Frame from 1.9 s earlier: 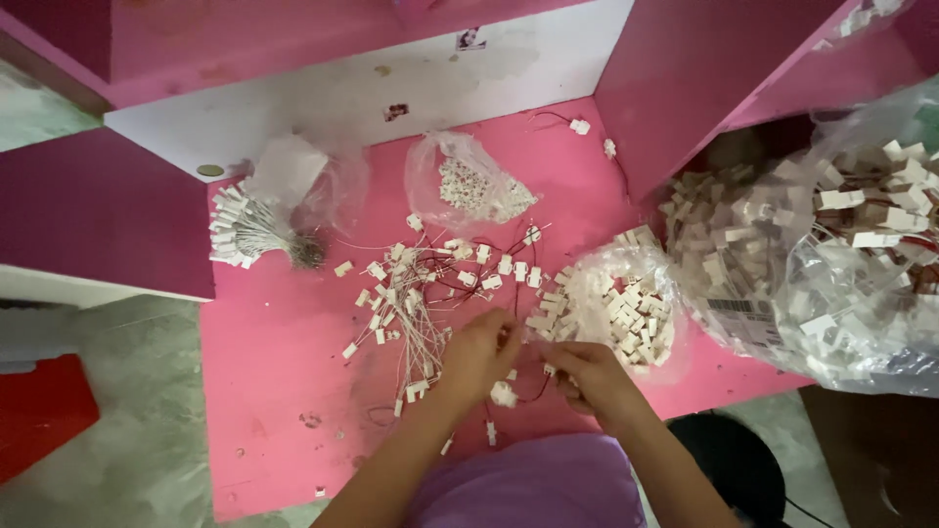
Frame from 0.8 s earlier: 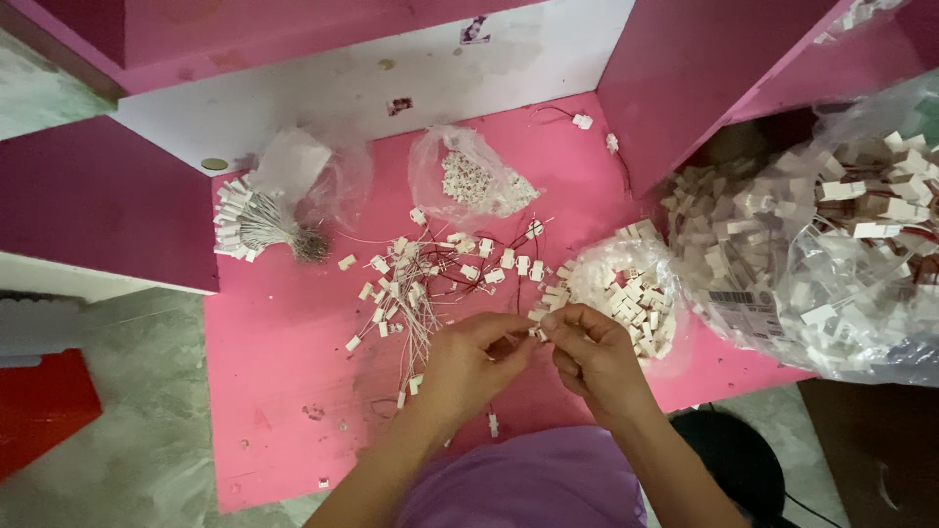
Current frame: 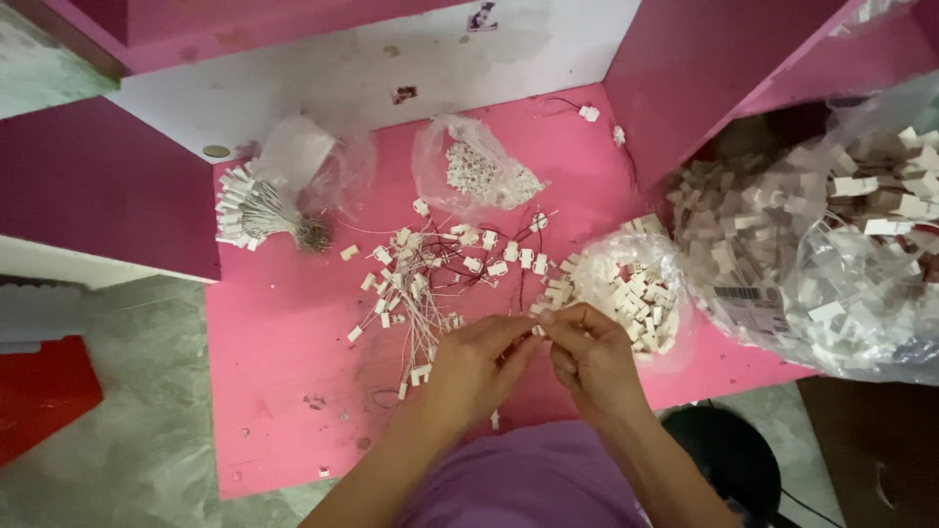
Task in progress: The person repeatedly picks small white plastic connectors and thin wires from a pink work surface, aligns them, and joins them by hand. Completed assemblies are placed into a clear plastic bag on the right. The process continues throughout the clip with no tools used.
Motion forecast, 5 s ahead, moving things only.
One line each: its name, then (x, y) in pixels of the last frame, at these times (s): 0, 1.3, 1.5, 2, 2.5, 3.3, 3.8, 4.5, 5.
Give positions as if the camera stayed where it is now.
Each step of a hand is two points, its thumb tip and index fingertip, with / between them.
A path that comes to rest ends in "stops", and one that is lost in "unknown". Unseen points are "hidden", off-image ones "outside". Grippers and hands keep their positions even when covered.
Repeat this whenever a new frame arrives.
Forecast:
white connector with red wires: (538, 331) (552, 347) (532, 355) (470, 391) (485, 391) (517, 356) (541, 330) (538, 335) (564, 334)
white wire lead with plug: hidden (438, 339) (438, 339) (445, 350) (461, 346) (451, 344) (511, 330) (512, 339) (523, 333)
left hand: (533, 345)/(532, 327) (411, 378)/(399, 382) (411, 388)/(401, 390) (439, 375)/(441, 384) (447, 328)/(454, 325) (433, 279)/(447, 280) (505, 327)/(518, 334) (499, 330)/(507, 333) (505, 355)/(508, 350)
right hand: (551, 319)/(555, 328) (557, 331)/(550, 338) (535, 336)/(529, 347) (458, 375)/(451, 388) (478, 375)/(461, 376) (463, 398)/(455, 385) (543, 301)/(527, 307) (531, 312)/(525, 317) (569, 308)/(556, 306)

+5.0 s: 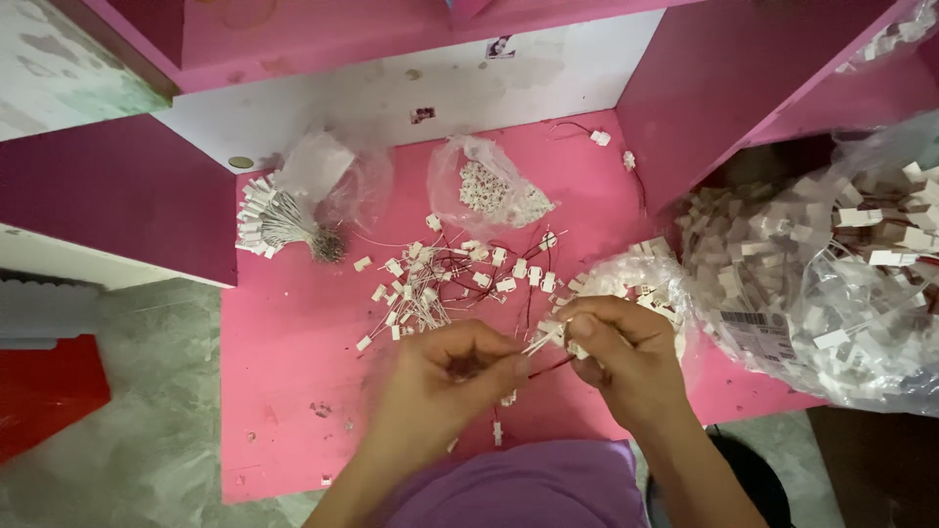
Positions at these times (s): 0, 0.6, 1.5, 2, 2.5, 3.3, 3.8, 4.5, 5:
white connector with red wires: (575, 348) (568, 360) (553, 350) (554, 356) (556, 357) (557, 336) (542, 357) (537, 356) (537, 351)
white wire lead with plug: (534, 346) (539, 355) (536, 363) (536, 366) (536, 362) (537, 346) (523, 356) (504, 370) (503, 357)
left hand: (519, 365)/(521, 361) (535, 356)/(536, 340) (522, 374)/(509, 380) (517, 369)/(509, 377) (518, 365)/(513, 373) (527, 361)/(517, 369) (522, 363)/(517, 367) (532, 358)/(517, 368) (531, 352)/(521, 352)
right hand: (581, 323)/(567, 320) (564, 331)/(554, 331) (574, 327)/(552, 338) (572, 331)/(552, 344) (568, 335)/(550, 344) (574, 320)/(556, 326) (550, 341)/(538, 338) (539, 345)/(529, 342) (551, 334)/(535, 343)

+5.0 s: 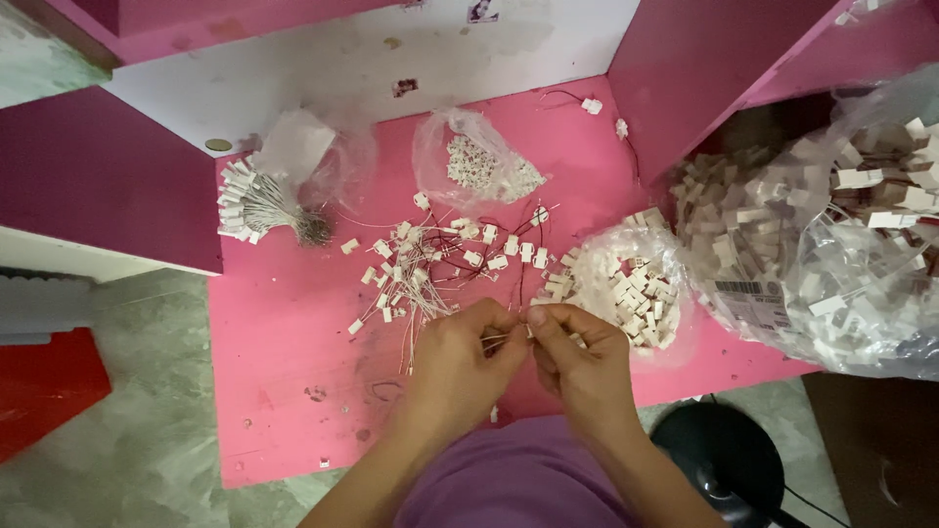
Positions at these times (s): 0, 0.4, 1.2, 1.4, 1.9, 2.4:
white connector with red wires: (530, 331) (595, 359) (557, 339) (562, 342) (565, 339) (562, 351)
white wire lead with plug: (497, 339) (550, 385) (538, 349) (525, 370) (538, 351) (534, 363)
left hand: (523, 333)/(512, 334) (519, 319)/(512, 312) (544, 327)/(542, 310) (548, 330)/(551, 312) stops
right hand: (543, 314)/(527, 323) (603, 337)/(590, 354) (562, 322)/(551, 327) (566, 320)/(559, 327) (578, 316)/(562, 330) (571, 327)/(557, 343)

